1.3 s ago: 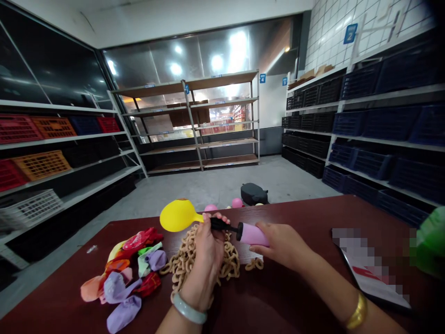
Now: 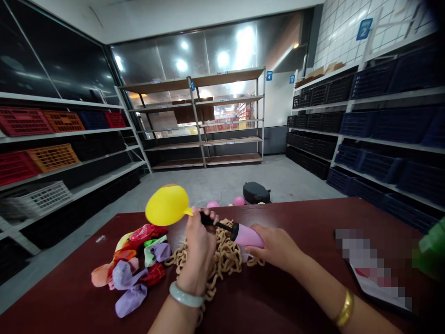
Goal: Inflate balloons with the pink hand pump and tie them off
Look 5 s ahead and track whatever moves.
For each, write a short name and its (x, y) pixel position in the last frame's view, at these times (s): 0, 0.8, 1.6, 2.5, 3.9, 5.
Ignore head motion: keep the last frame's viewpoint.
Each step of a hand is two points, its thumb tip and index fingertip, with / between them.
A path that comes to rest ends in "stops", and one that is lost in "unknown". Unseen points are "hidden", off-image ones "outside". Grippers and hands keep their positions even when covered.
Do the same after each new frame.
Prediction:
yellow balloon: (168, 205) (176, 212) (148, 209) (144, 215) (163, 197) (173, 210)
pink hand pump: (243, 235) (248, 235) (260, 232) (258, 233) (264, 230) (255, 238)
left hand: (199, 207)/(200, 213) (218, 213)/(219, 220) (191, 205)/(192, 210) (184, 203)/(186, 209) (195, 202)/(197, 206) (207, 208)/(211, 216)
right hand: (247, 249)/(252, 237) (248, 251)/(255, 237) (258, 240)/(263, 230) (256, 239)/(263, 231) (262, 239)/(266, 229) (250, 248)/(254, 235)

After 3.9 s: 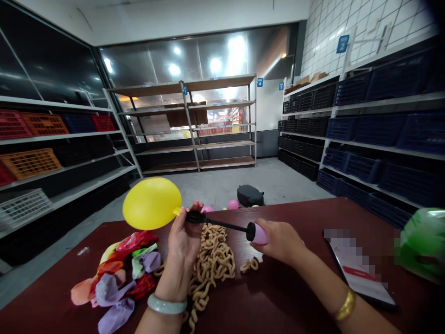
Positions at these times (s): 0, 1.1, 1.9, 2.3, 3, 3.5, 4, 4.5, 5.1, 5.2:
yellow balloon: (152, 203) (163, 217) (166, 230) (132, 229) (187, 215) (180, 228) (149, 222) (178, 222) (149, 236) (168, 222)
pink hand pump: (256, 233) (247, 241) (247, 243) (254, 238) (253, 238) (246, 243) (253, 241) (246, 243) (252, 240) (249, 241)
left hand: (186, 208)/(188, 211) (198, 213)/(202, 221) (214, 218)/(218, 226) (178, 208)/(182, 215) (224, 218)/(227, 220) (217, 214)/(218, 214) (182, 208)/(187, 218) (211, 214)/(215, 224) (196, 215)/(200, 221) (213, 217)/(216, 224)
right hand: (255, 242)/(258, 232) (243, 251)/(247, 238) (243, 254)/(245, 240) (253, 249)/(256, 237) (249, 248)/(253, 237) (246, 256)/(248, 242) (251, 254)/(254, 240) (244, 254)/(248, 240) (250, 248)/(255, 237) (247, 249)/(253, 238)

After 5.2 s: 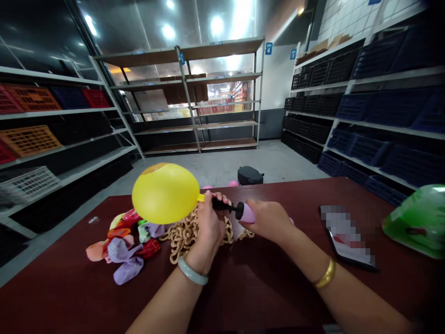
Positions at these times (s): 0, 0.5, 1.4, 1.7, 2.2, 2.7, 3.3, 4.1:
yellow balloon: (166, 193) (135, 188) (145, 197) (117, 199) (164, 198) (138, 189) (168, 196) (132, 190)
left hand: (211, 190)/(214, 197) (182, 182)/(186, 190) (199, 186)/(204, 195) (172, 181)/(177, 188) (216, 192)/(220, 201) (180, 183)/(183, 189) (214, 191)/(219, 199) (183, 180)/(189, 187)

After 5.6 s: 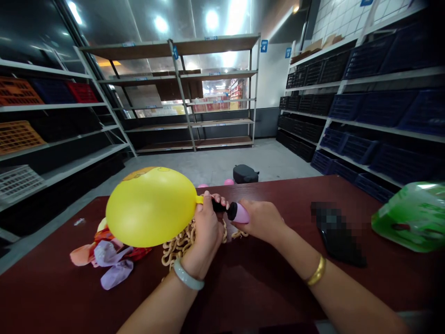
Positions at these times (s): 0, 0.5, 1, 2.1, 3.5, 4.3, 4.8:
yellow balloon: (152, 207) (104, 196) (147, 206) (149, 203) (125, 204) (147, 209) (148, 208)
pink hand pump: (240, 213) (247, 206) (240, 213) (240, 215) (242, 212) (245, 214) (241, 218)
left hand: (211, 191)/(215, 200) (173, 180)/(174, 187) (211, 192)/(217, 200) (214, 193)/(217, 196) (187, 184)/(192, 192) (213, 193)/(220, 199) (209, 194)/(216, 200)
right hand: (235, 220)/(242, 211) (244, 214)/(248, 203) (234, 221)/(240, 211) (234, 224)/(240, 213) (241, 224)/(245, 212) (241, 225)/(243, 210) (236, 227)/(229, 207)

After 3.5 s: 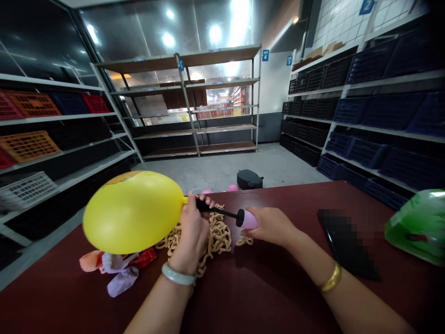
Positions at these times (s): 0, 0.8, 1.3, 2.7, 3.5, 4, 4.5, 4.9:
yellow balloon: (133, 212) (155, 216) (154, 215) (116, 224) (190, 176) (249, 153) (192, 165) (150, 170)
pink hand pump: (247, 220) (249, 222) (245, 227) (251, 221) (299, 229) stops
left hand: (193, 191)/(197, 199) (217, 201)/(224, 206) (213, 201)/(221, 207) (191, 196)/(197, 203) (227, 205)/(231, 221) (235, 211)/(239, 220) (178, 188)/(178, 196) (177, 189)/(177, 196)
right hand: (245, 232)/(249, 219) (246, 233)/(248, 217) (240, 235)/(233, 215) (245, 228)/(242, 210) (239, 217)/(236, 208) (233, 205)/(232, 200) (192, 213)/(192, 214) (197, 235)/(196, 237)

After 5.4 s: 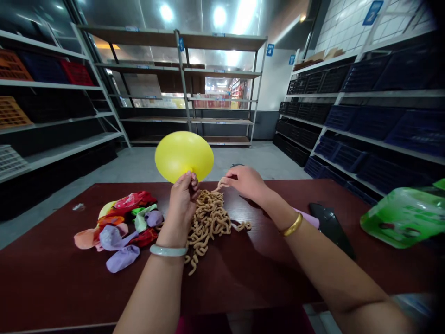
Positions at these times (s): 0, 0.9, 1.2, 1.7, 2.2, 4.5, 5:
yellow balloon: (184, 157) (214, 161) (225, 159) (215, 160) (226, 161) (211, 156) (224, 151)
tan curly tie band: (222, 183) (226, 190) (224, 183) (226, 188) (228, 192) (237, 189) (234, 192)
left hand: (194, 173)/(194, 179) (222, 181)/(220, 189) (218, 180)/(217, 186) (225, 184)/(223, 192) (228, 185)/(226, 189) (247, 186)/(242, 188) (243, 188)/(237, 194)
right hand: (221, 179)/(223, 184) (228, 172)/(226, 176) (227, 177)/(225, 185) (226, 185)/(230, 187) (227, 184)/(228, 187) (237, 186)/(235, 189) (241, 185)/(240, 190)

